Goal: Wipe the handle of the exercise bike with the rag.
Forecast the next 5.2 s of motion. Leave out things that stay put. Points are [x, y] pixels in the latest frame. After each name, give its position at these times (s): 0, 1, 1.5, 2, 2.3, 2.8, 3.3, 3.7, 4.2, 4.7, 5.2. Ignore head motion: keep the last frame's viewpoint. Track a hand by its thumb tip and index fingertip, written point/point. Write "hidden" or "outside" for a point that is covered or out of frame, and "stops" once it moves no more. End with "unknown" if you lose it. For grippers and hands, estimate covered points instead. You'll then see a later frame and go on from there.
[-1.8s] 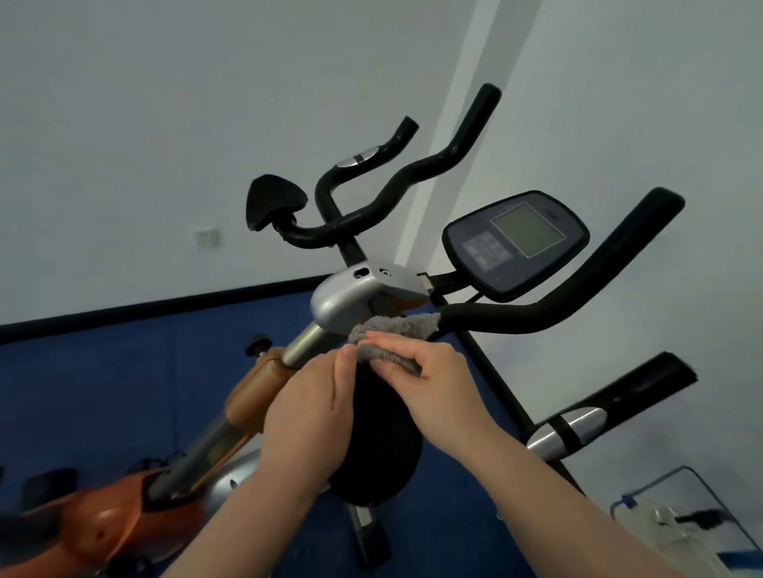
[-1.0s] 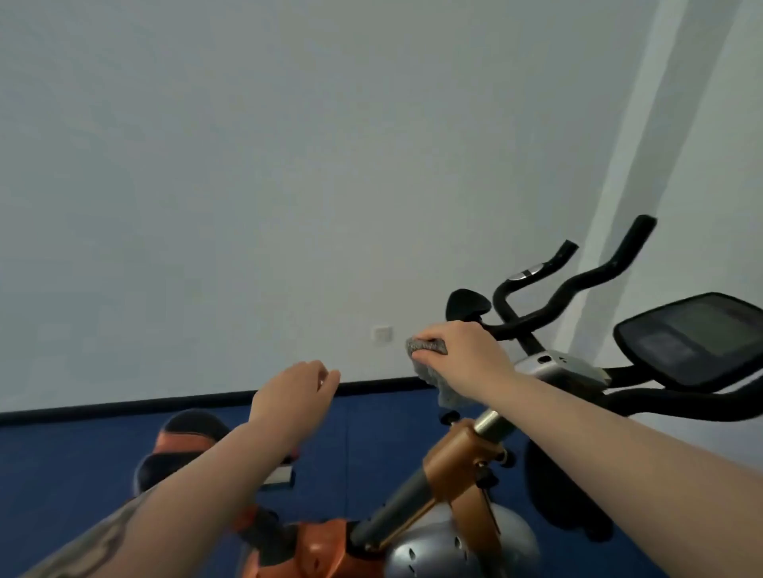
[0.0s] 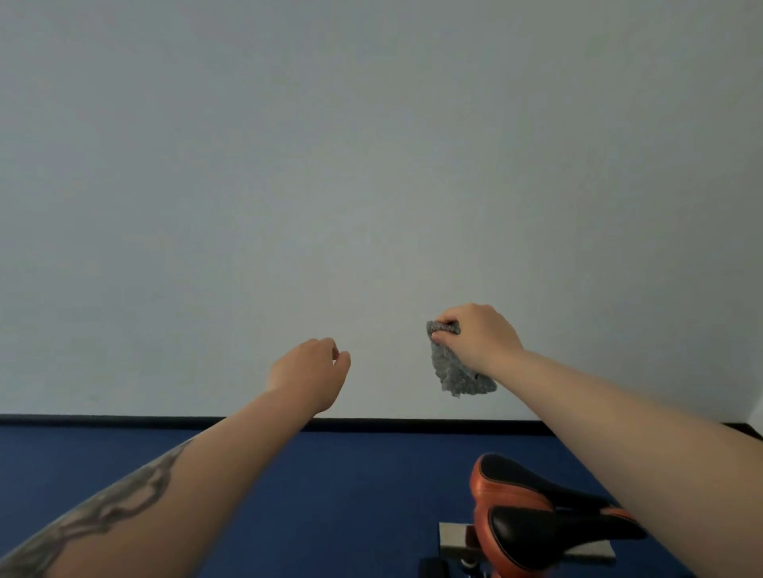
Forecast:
gray rag: [455, 364] [417, 312] [515, 287] [605, 282] [651, 291] outside outside outside outside outside outside
left hand: [339, 347]/[331, 363] [372, 278]/[372, 286] [471, 251]/[471, 258] [593, 243]/[596, 251] [652, 252]/[658, 261] [744, 291]/[741, 303] outside outside outside outside outside
right hand: [435, 329]/[438, 333] [417, 288]/[420, 298] [518, 264]/[521, 272] [618, 261]/[616, 270] [674, 273]/[665, 281] outside outside outside outside outside outside

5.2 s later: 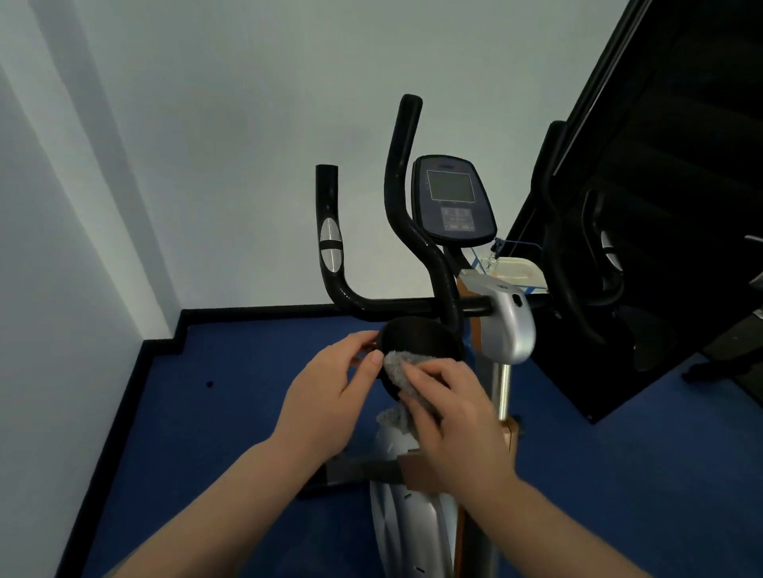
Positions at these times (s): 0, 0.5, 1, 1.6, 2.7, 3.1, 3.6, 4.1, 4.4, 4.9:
gray rag: [404, 379] [428, 393] [451, 362] [501, 325] [472, 328] [471, 328] [469, 321] [474, 290] [453, 295] [466, 312]
left hand: [377, 354]/[384, 335] [377, 339]/[391, 330] [392, 314]/[409, 318] [395, 316]/[414, 306] [398, 288]/[414, 288] stops
right hand: [410, 394]/[402, 365] [440, 367]/[431, 337] [459, 352]/[459, 322] [502, 320]/[509, 300] [461, 342]/[474, 329] [459, 340]/[468, 328] [459, 330]/[468, 320] [484, 255]/[480, 261] [465, 284]/[464, 273] [454, 325]/[468, 298]

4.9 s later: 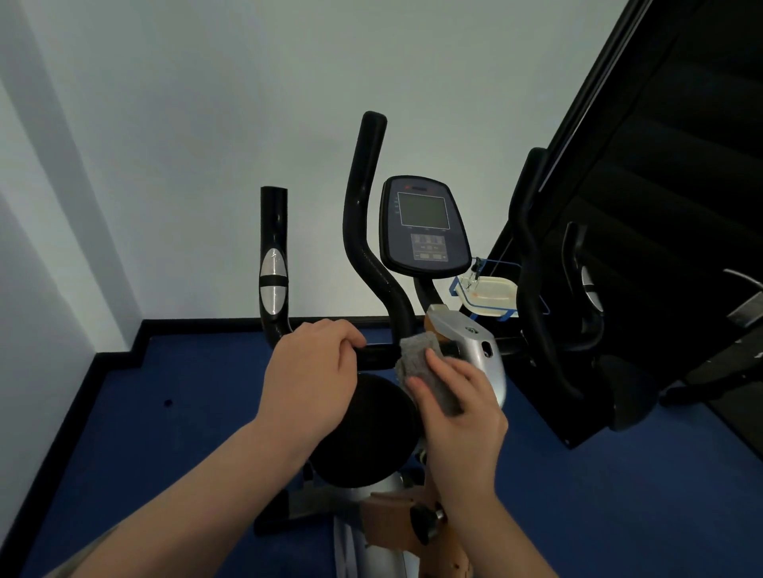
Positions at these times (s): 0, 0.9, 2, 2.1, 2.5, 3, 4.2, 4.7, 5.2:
gray rag: [426, 367] [411, 332] [357, 205] [359, 212] [344, 186] [370, 143] [370, 197] [338, 212] [338, 225]
left hand: [342, 337]/[365, 337] [349, 336]/[369, 336] [287, 198]/[299, 185] [289, 199]/[299, 184] [294, 206]/[300, 188] [292, 211]/[300, 195] stops
right hand: [411, 382]/[428, 350] [408, 340]/[414, 316] [358, 209]/[356, 190] [357, 223]/[357, 206] [345, 194]/[341, 189] [375, 120]/[363, 101] [371, 159]/[364, 156] [342, 212]/[341, 212] [341, 213]/[336, 214]

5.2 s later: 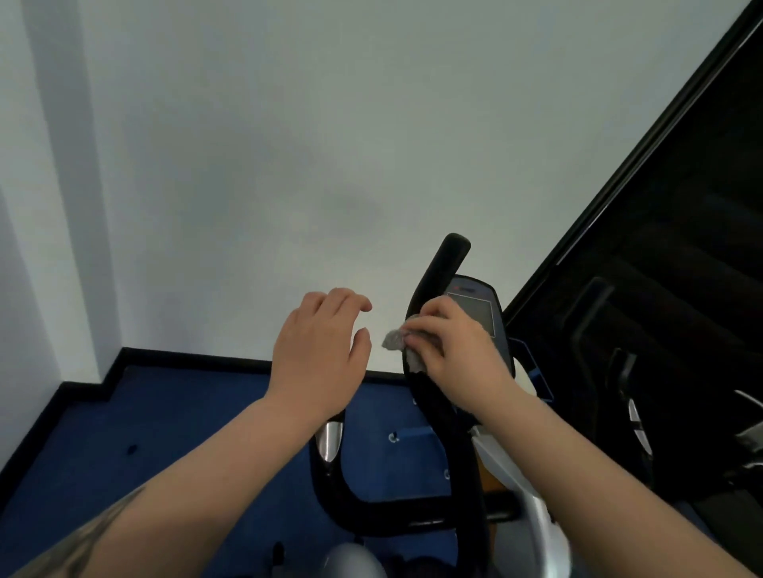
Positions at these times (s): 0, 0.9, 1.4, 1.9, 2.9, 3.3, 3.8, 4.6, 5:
gray rag: [403, 344] [460, 450] outside [493, 524] [487, 497] [487, 511] [490, 533] [434, 532] [404, 524]
left hand: [357, 329]/[365, 310] [411, 396]/[409, 346] [452, 512]/[456, 480] [439, 498]/[443, 485] [430, 491]/[432, 477] [433, 495]/[436, 483] [435, 495]/[437, 481] [347, 530]/[365, 511] [346, 453]/[363, 442]
right hand: [409, 333]/[401, 330] [467, 452]/[454, 438] outside/[478, 577] [509, 517]/[497, 490] [502, 489]/[488, 470] [493, 493]/[480, 476] [495, 492]/[484, 474] [446, 544]/[417, 531] [411, 523]/[398, 497]

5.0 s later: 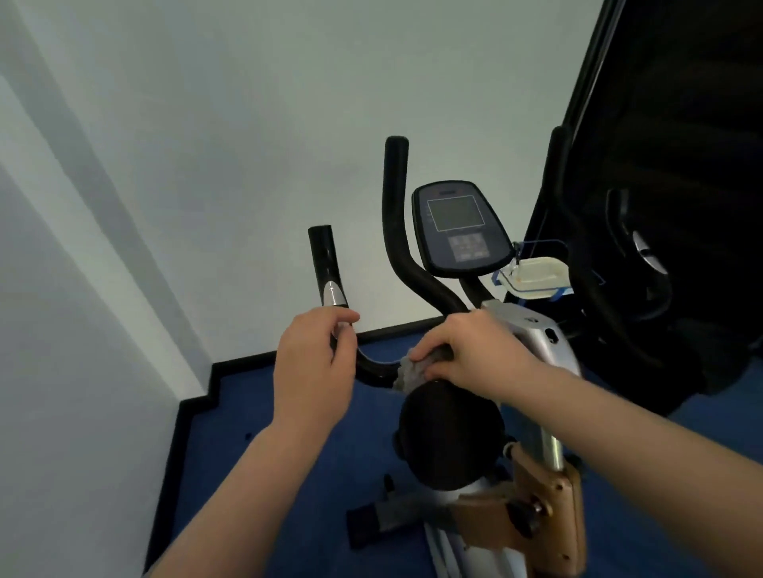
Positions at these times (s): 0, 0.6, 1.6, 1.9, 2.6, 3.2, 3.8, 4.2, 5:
gray rag: [417, 372] [397, 365] [316, 267] [320, 269] [318, 253] [313, 243] [324, 294] [344, 339] [397, 376]
left hand: [346, 325]/[358, 316] [335, 315]/[351, 313] [294, 256]/[320, 242] [289, 246]/[316, 228] [289, 238]/[296, 214] [286, 236]/[299, 211] [312, 251]/[335, 233] [325, 289]/[346, 274] [339, 313]/[357, 311]
right hand: [423, 370]/[407, 355] [401, 365]/[393, 346] [314, 278]/[323, 259] [321, 272]/[340, 242] [323, 238]/[323, 217] [317, 224]/[319, 212] [323, 274]/[336, 263] [338, 326]/[345, 316] [408, 379]/[387, 355]

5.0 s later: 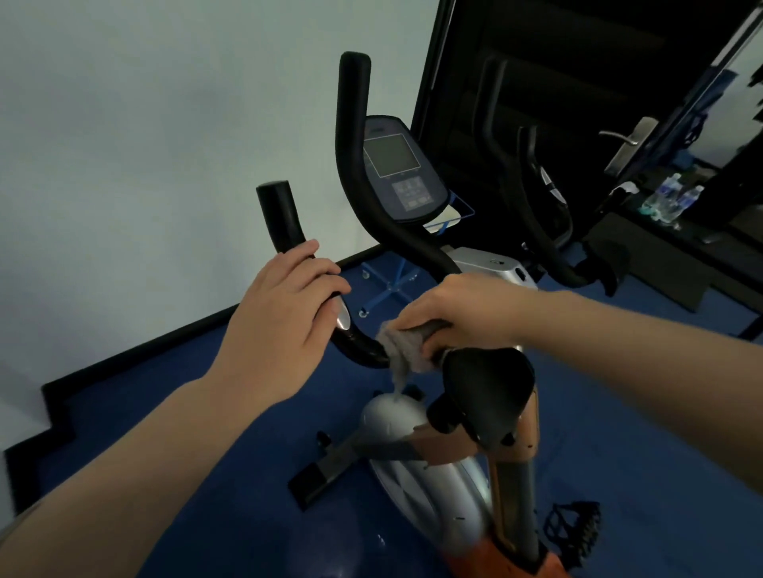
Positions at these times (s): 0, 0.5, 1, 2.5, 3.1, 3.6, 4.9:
gray rag: [407, 349] [415, 341] [336, 340] [363, 319] [361, 343] [606, 514] outside
left hand: [336, 296]/[346, 288] [332, 294]/[344, 288] [319, 278]/[325, 247] [315, 285]/[342, 278] [317, 286]/[342, 280] [482, 354]/[499, 333] outside
right hand: [423, 350]/[386, 329] [427, 343]/[389, 318] [324, 339]/[350, 334] [382, 320]/[419, 296] [362, 349]/[372, 319] [636, 480]/[601, 435] outside

